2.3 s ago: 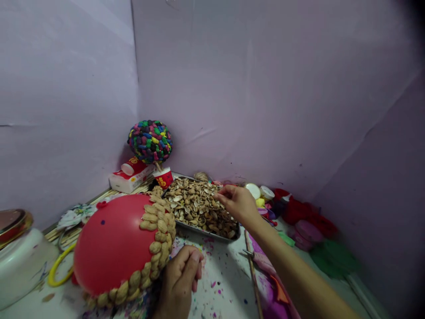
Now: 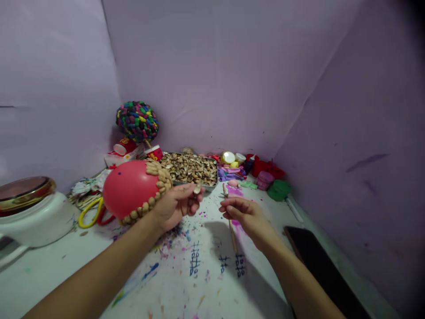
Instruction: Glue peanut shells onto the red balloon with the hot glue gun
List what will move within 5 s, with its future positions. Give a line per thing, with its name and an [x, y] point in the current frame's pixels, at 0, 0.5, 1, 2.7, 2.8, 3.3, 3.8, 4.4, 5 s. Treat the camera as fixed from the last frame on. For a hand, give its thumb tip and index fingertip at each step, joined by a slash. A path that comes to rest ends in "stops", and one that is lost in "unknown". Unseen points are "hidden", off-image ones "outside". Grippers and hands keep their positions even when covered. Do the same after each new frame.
pink hot glue gun: [235, 192] [235, 192] [235, 192] hidden [253, 201] [266, 196] [271, 198] [247, 206] [239, 209]
peanut shell: [197, 189] [177, 167] [176, 166] [179, 170] [180, 171] [204, 189] [207, 200] [206, 204] [207, 206]
left hand: [196, 189]/[203, 192] [174, 166]/[184, 167] [173, 165]/[182, 166] [178, 167]/[186, 170] [180, 169]/[188, 172] [203, 192]/[206, 194] [209, 201]/[210, 206] [203, 204]/[207, 207] [204, 204]/[207, 209]
right hand: [224, 206]/[221, 205] [202, 227]/[198, 227] [227, 197]/[220, 200] unknown

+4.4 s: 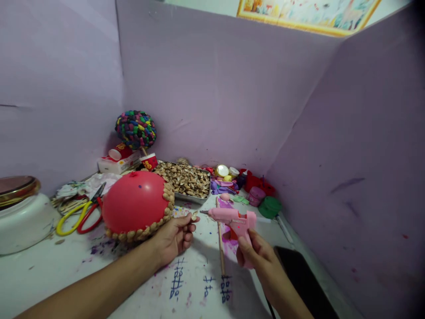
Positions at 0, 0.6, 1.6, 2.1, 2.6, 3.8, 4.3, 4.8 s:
pink hot glue gun: [236, 221] [228, 224] [230, 223] [232, 222] [232, 222] [225, 227] stops
right hand: [238, 233]/[230, 237] [229, 240]/[228, 246] [230, 239]/[231, 246] [231, 236]/[229, 238] [231, 236]/[230, 240] [227, 242]/[227, 249] [230, 242]/[229, 246] [229, 242]/[230, 250]

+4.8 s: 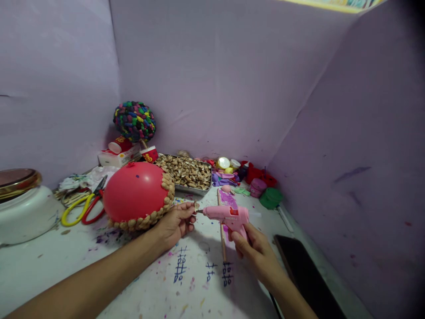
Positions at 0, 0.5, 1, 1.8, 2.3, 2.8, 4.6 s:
red balloon partly covered with peanut shells: [137, 195] [137, 195] [137, 195] [137, 195] [137, 195] [137, 195] [164, 207]
pink hot glue gun: [230, 216] [229, 217] [230, 215] [231, 215] [243, 210] [236, 209] [234, 221]
right hand: [232, 231]/[233, 238] [231, 231]/[232, 238] [231, 231]/[231, 236] [232, 230]/[233, 236] [239, 223]/[238, 222] [239, 223]/[238, 223] [166, 222]/[191, 183]

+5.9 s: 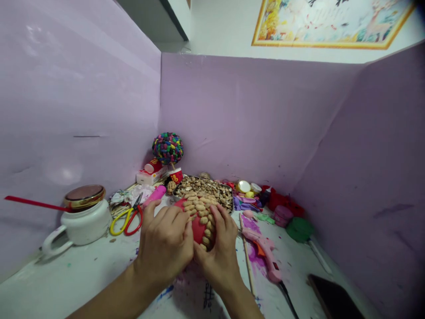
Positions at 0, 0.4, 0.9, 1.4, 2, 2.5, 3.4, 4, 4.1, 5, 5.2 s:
red balloon partly covered with peanut shells: [196, 223] [197, 224] [197, 224] [197, 225] [198, 225] [196, 226] [204, 226] [205, 227] [204, 226] [201, 229] [202, 229]
left hand: [188, 221]/[191, 224] [188, 220]/[190, 226] [189, 219]/[192, 223] [192, 217]/[197, 219] [194, 218]/[198, 219] [191, 216]/[193, 205] [199, 224]/[198, 199] [200, 228]/[200, 205] stops
right hand: [193, 237]/[212, 207] [194, 238]/[211, 208] [193, 239]/[211, 208] [197, 236]/[216, 206] [197, 236]/[216, 207] [196, 237]/[215, 207] [212, 229]/[223, 204] [212, 227]/[224, 205] [212, 225]/[223, 205] unknown

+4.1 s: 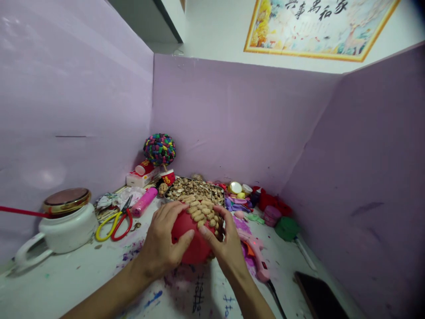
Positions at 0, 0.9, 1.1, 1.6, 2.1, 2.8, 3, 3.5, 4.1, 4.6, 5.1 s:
red balloon partly covered with peanut shells: [195, 229] [192, 231] [192, 232] [200, 228] [168, 230] [161, 216] stops
peanut shell: hidden hidden hidden hidden hidden hidden hidden hidden [216, 196] [215, 240] [223, 251]
left hand: [190, 229]/[189, 207] [192, 229]/[188, 208] [192, 229]/[188, 208] [215, 298]/[215, 296] [212, 284]/[221, 259] [200, 255]/[205, 238] [199, 252]/[205, 236] [198, 252]/[205, 237] [199, 252]/[206, 236] [216, 241]/[216, 240] [224, 253]/[224, 254]

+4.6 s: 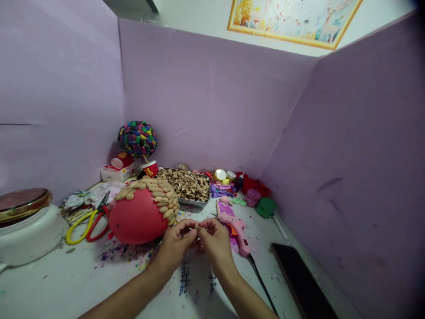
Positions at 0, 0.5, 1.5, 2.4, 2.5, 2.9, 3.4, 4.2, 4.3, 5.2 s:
pink hot glue gun: [236, 229] [236, 229] [236, 229] [241, 214] [242, 213] [234, 222] [228, 231] [224, 235] [226, 233] [238, 227]
peanut shell: [199, 228] [207, 237] [200, 234] [222, 249] [222, 248] [198, 227] [201, 232] [208, 277] [208, 277] [217, 270]
left hand: [199, 228]/[199, 227] [208, 239]/[207, 239] [199, 238]/[200, 237] [223, 252]/[223, 253] [221, 250]/[222, 251] [196, 232]/[196, 231] [200, 233]/[201, 233] [198, 227]/[198, 232] [197, 229]/[197, 236] [216, 267]/[217, 272]
right hand: [199, 228]/[199, 226] [208, 229]/[207, 230] [241, 216]/[240, 227] [235, 226]/[237, 226] [234, 226]/[236, 224] [230, 235]/[224, 237] [229, 242]/[224, 246] [222, 250]/[220, 252] [225, 247]/[223, 251] [234, 240]/[232, 243]

